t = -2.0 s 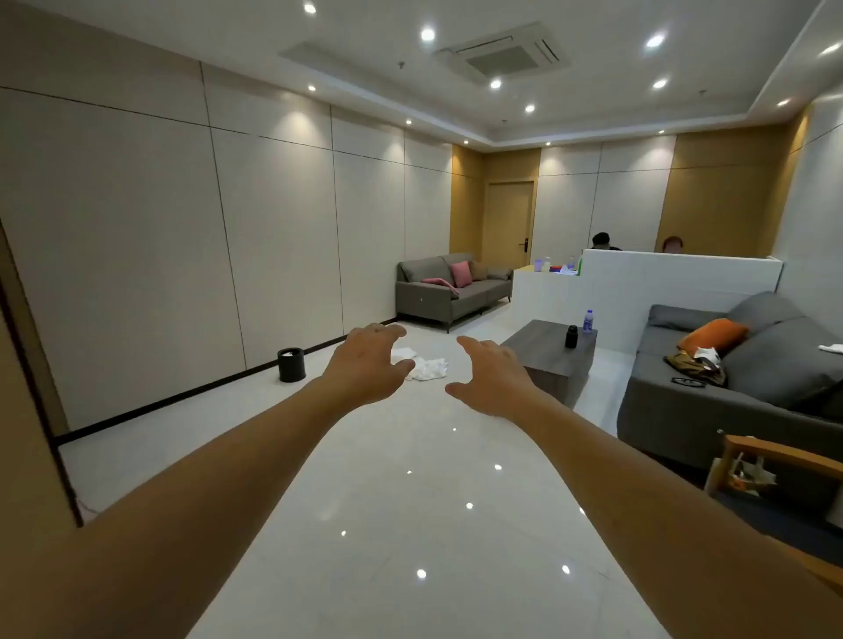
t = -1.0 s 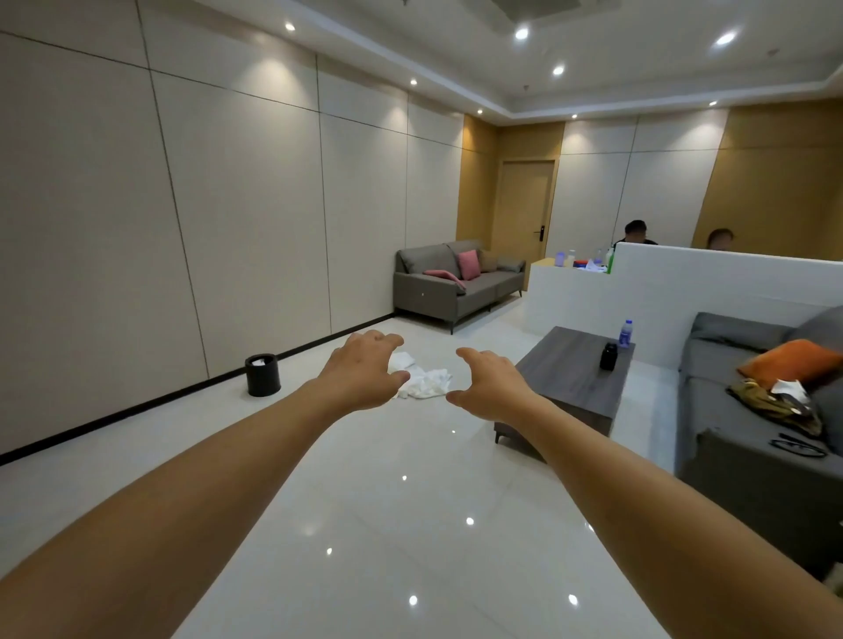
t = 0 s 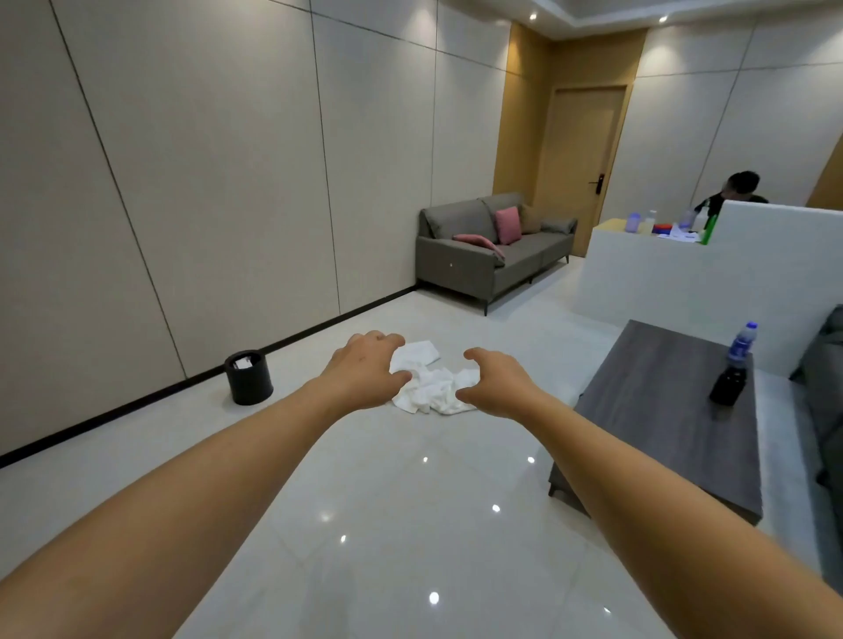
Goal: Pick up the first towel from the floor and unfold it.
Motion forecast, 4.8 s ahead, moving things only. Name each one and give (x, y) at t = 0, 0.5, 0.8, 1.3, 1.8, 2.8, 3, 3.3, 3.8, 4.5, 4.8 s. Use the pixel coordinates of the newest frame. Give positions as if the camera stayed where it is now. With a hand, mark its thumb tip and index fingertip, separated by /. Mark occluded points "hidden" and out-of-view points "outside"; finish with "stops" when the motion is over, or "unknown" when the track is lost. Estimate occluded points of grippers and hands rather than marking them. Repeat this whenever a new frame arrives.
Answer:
white towel: (450, 393) (450, 393) (450, 393) (450, 393) (450, 393) (450, 393) (457, 390) (457, 361) (467, 289) (483, 252) (511, 265)
left hand: (408, 369)/(400, 337) (395, 302)/(393, 289) (406, 290)/(405, 281) (427, 305)/(424, 302) (433, 318)/(429, 319) (441, 383)/(438, 384) (441, 384)/(438, 385) (447, 352)/(444, 354) (466, 269)/(467, 267) (483, 209)/(486, 211) (521, 234)/(528, 232)
right hand: (464, 390)/(467, 351) (434, 320)/(439, 303) (437, 310)/(443, 299) (449, 321)/(454, 318) (449, 327)/(455, 329) (451, 388)/(451, 382) (455, 389)/(456, 388) (456, 354)/(458, 356) (470, 263)/(470, 265) (495, 234)/(497, 233) (520, 227)/(525, 228)

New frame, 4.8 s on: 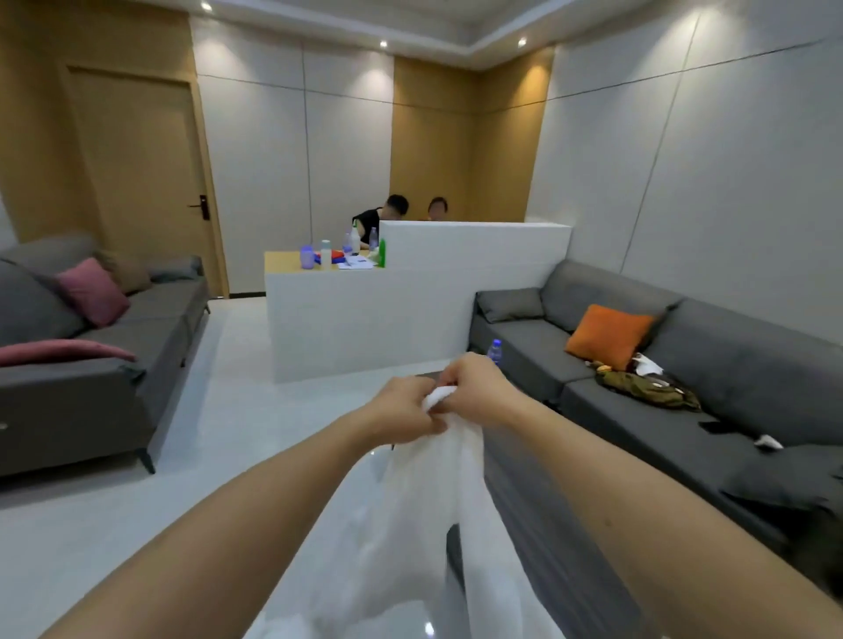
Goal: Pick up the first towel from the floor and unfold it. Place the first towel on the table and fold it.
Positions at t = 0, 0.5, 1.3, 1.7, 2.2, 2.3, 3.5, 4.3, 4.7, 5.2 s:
white towel: (441, 514) (657, 522) outside (822, 457) (731, 409) (727, 407) (572, 368) (564, 361) (577, 465) (605, 541)
left hand: (444, 427)/(444, 409) (715, 449)/(719, 429) outside (839, 361)/outside (754, 313)/(747, 327) (736, 318)/(746, 324) (532, 286)/(531, 287) (542, 348)/(546, 347) (595, 499)/(595, 505) (574, 524)/(575, 531)
right hand: (429, 408)/(445, 406) (751, 402)/(758, 427) outside outside (772, 364)/(771, 365) (764, 347)/(766, 349) (595, 289)/(600, 294) (620, 340)/(616, 343) (672, 469)/(665, 474) (653, 487)/(657, 492)

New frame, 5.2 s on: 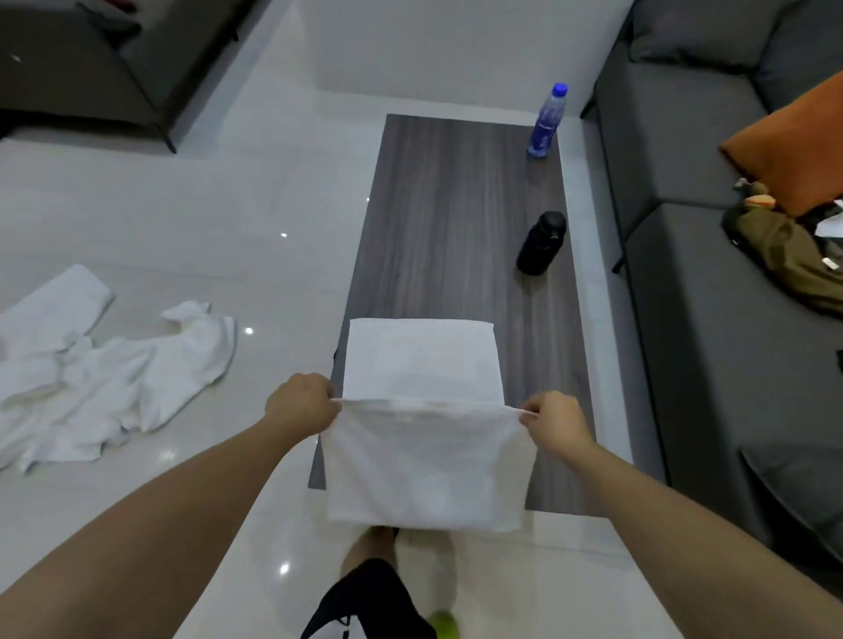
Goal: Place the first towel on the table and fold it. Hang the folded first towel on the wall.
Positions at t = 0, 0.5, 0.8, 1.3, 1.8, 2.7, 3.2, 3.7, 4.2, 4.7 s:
white towel: (428, 428) (425, 396) (424, 402) (424, 402) (404, 446) outside hidden hidden hidden hidden
left hand: (331, 403)/(329, 410) (355, 318)/(347, 307) (370, 382)/(369, 375) (389, 509)/(393, 484) (355, 463)/(360, 442) unknown
right hand: (529, 418)/(525, 427) (495, 323)/(499, 321) (464, 406)/(468, 401) (436, 504)/(427, 480) (417, 452)/(419, 445) unknown

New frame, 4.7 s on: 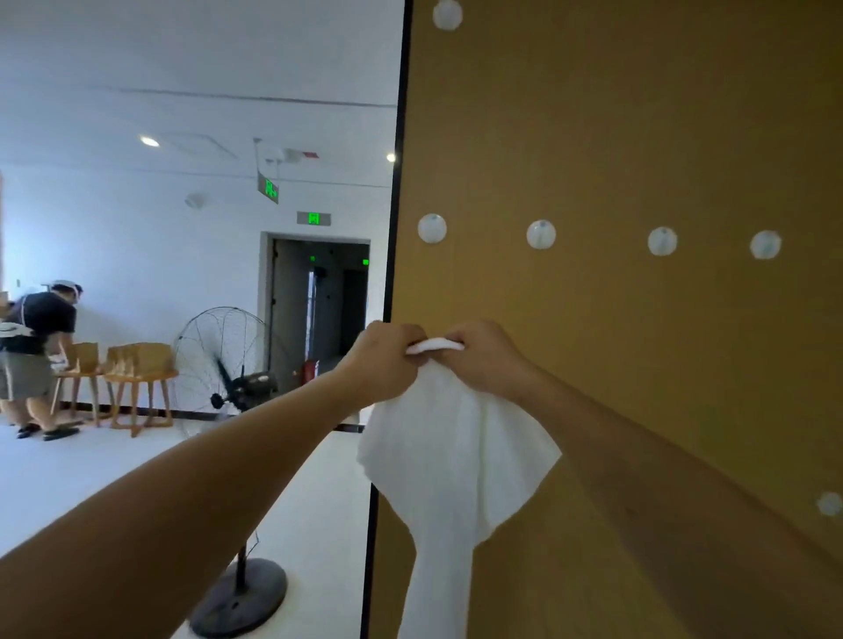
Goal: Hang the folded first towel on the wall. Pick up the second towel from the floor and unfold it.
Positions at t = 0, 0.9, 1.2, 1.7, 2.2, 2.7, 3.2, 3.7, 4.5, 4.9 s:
white towel: (452, 461) (423, 330) (425, 326) (424, 337) (419, 339) (423, 341) (412, 328) (412, 328) hidden hidden
left hand: (416, 351)/(422, 359) (411, 237)/(424, 226) (403, 229)/(422, 209) (417, 226)/(419, 225) (417, 256)/(420, 245) (415, 323)/(414, 306) (422, 381)/(432, 380) outside unknown
right hand: (431, 348)/(455, 368) (449, 236)/(435, 225) (458, 223)/(443, 214) (452, 231)/(439, 219) (438, 248)/(434, 239) (437, 313)/(443, 297) (480, 415)/(494, 396) outside unknown

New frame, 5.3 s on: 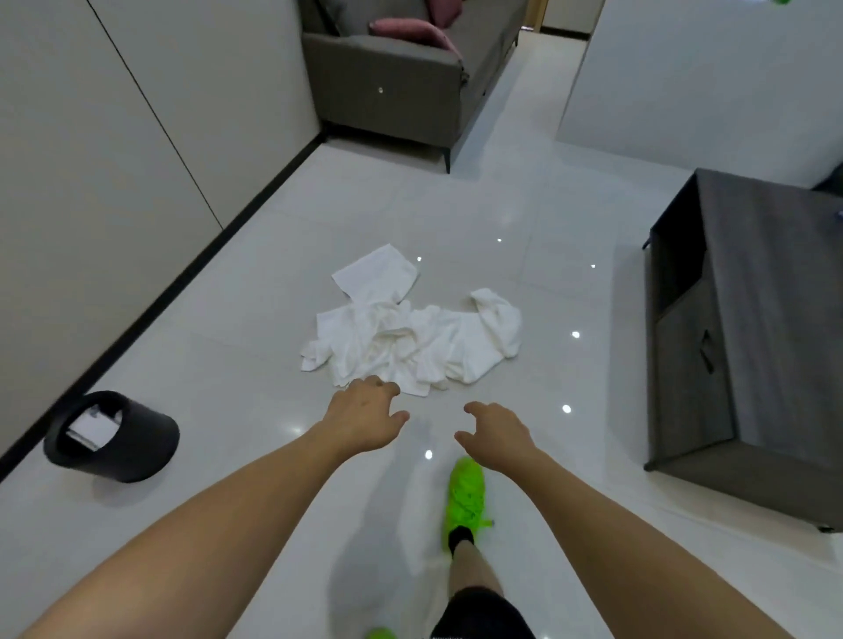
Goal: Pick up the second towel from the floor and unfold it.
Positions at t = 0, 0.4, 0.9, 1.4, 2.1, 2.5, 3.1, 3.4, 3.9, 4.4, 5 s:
white towel: (382, 325) (382, 325) (382, 325) (382, 322) (478, 176) (553, 161) outside outside outside outside outside
left hand: (406, 411)/(395, 389) (405, 321)/(392, 319) (392, 325)/(385, 323) (383, 334)/(378, 330) (457, 91)/(452, 79) (603, 12)/(619, 22) outside outside outside outside outside
right hand: (456, 432)/(468, 406) (452, 329)/(455, 322) (413, 327)/(416, 324) (404, 321)/(400, 321) (472, 69)/(462, 72) (618, 68)/(647, 62) outside outside outside outside outside

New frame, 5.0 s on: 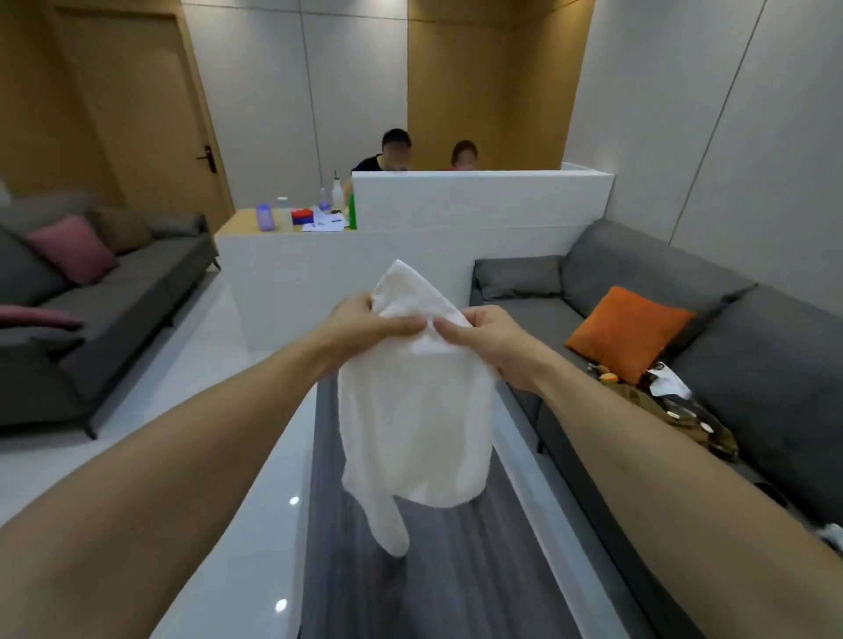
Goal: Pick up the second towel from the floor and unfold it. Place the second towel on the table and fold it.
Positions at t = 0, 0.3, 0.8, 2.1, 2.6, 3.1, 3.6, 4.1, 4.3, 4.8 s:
white towel: (415, 402) (412, 416) (368, 395) outside outside outside outside outside outside outside
left hand: (426, 325)/(409, 318) (360, 299)/(363, 303) (268, 291)/(270, 301) outside outside (331, 571)/(329, 572) outside outside outside outside
right hand: (432, 323)/(435, 342) (441, 382)/(450, 368) (412, 301)/(425, 301) outside outside (480, 536)/(479, 545) outside outside outside outside

